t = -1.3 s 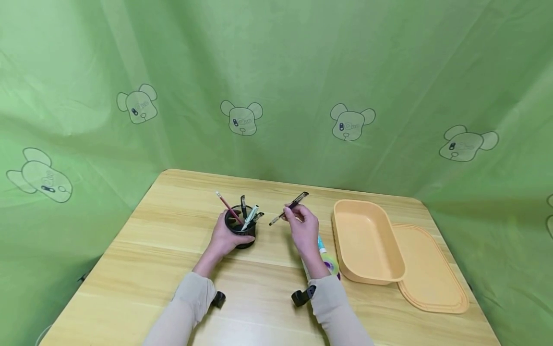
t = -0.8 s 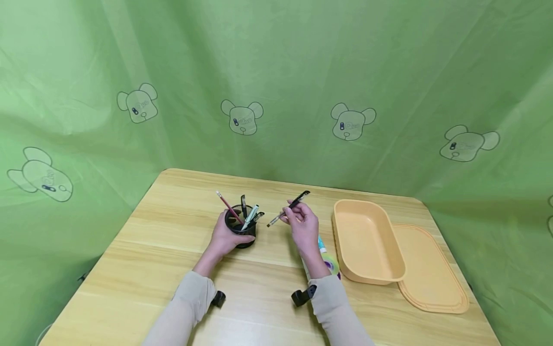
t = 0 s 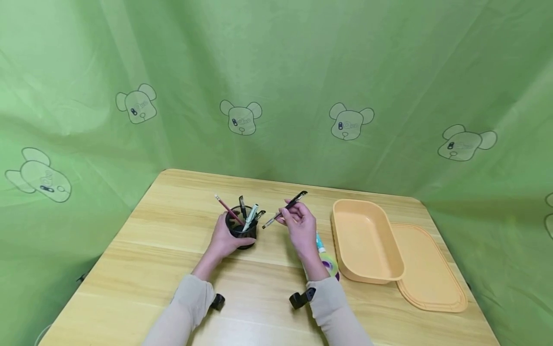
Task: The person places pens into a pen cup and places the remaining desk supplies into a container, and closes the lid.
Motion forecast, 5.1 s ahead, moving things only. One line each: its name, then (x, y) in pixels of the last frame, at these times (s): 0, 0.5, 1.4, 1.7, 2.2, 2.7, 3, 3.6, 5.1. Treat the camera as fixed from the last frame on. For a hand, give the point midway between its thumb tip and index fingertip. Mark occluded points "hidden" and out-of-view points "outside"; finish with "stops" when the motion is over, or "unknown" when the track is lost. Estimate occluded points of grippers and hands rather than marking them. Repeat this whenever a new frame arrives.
black pen: (285, 210) (282, 212) (271, 212) (270, 213) (266, 215) (261, 219) (259, 222) (258, 225) (257, 226)
right hand: (296, 205) (296, 205) (285, 209) (282, 210) (277, 213) (275, 214) (275, 214) (272, 218) (272, 219)

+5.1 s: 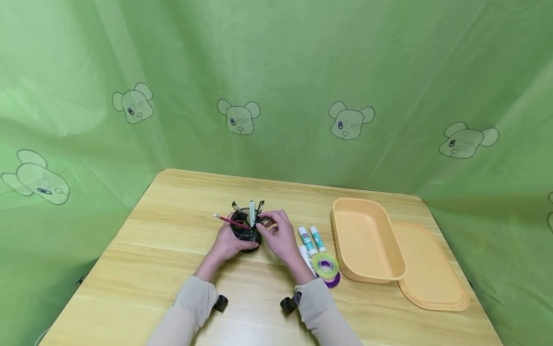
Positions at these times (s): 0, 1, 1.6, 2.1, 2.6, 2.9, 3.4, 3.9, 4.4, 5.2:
left hand: (266, 229) (266, 230) (266, 229) (268, 229) (260, 228) (252, 237) (283, 254) (311, 249) (320, 248) (320, 253)
right hand: (271, 219) (281, 219) (304, 214) (321, 212) (353, 212) (380, 213) (407, 217) (411, 223) (406, 226) (406, 231)

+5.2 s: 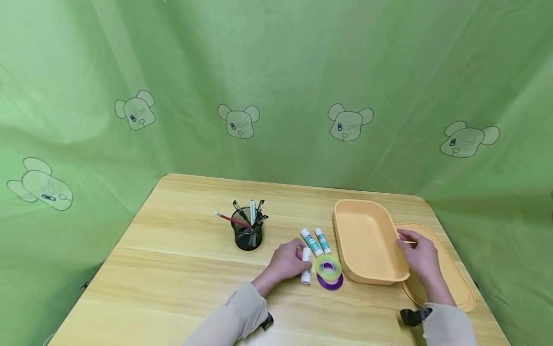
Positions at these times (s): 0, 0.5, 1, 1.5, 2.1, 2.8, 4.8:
white glue stick: (306, 265) (307, 264) (313, 254) (321, 237) (339, 225) (345, 222) (371, 251)
left hand: (321, 257) (323, 254) (329, 244) (336, 227) (351, 216) (356, 213) (383, 248)

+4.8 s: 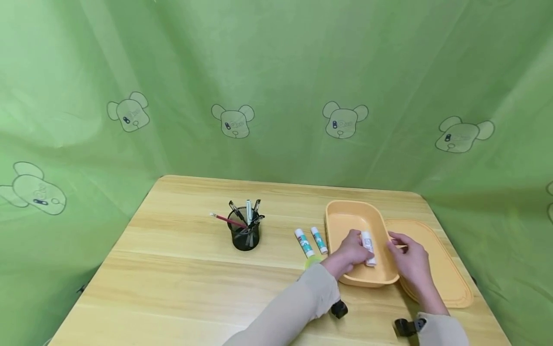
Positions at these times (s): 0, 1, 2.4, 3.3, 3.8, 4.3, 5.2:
teal and white glue stick: (304, 243) (304, 243) (304, 243) (306, 245) (303, 243) (306, 234) (316, 232)
left hand: (380, 245) (381, 244) (309, 225) (321, 237) (317, 236) (317, 225) (327, 224)

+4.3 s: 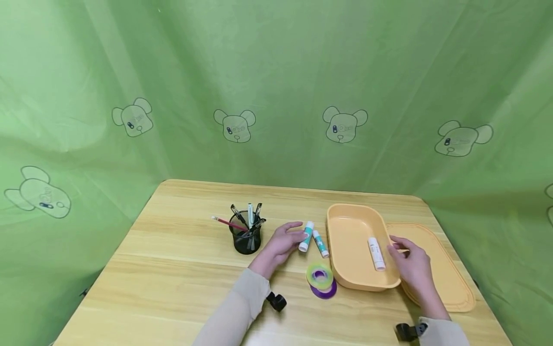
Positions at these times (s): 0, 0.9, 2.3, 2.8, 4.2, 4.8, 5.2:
teal and white glue stick: (307, 236) (317, 234) (368, 239) (369, 243) (370, 255) stops
left hand: (318, 228) (328, 227) (378, 233) (382, 236) (378, 247) (367, 223) (330, 221)

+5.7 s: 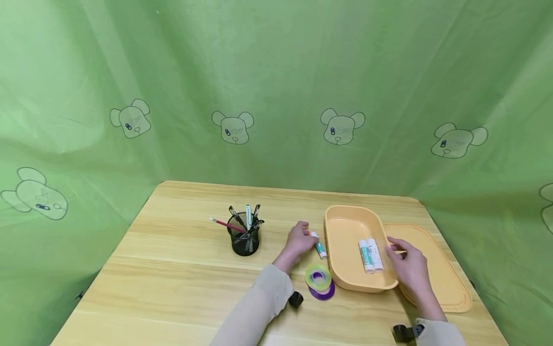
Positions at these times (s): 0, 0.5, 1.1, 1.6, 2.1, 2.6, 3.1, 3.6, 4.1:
small teal and white glue stick: (319, 245) (320, 244) (313, 241) (311, 232) (315, 227) (327, 227) (332, 226) (354, 237) (362, 242)
left hand: (326, 231) (333, 234) (328, 232) (326, 225) (329, 220) (338, 219) (344, 220) (367, 230) (374, 235)

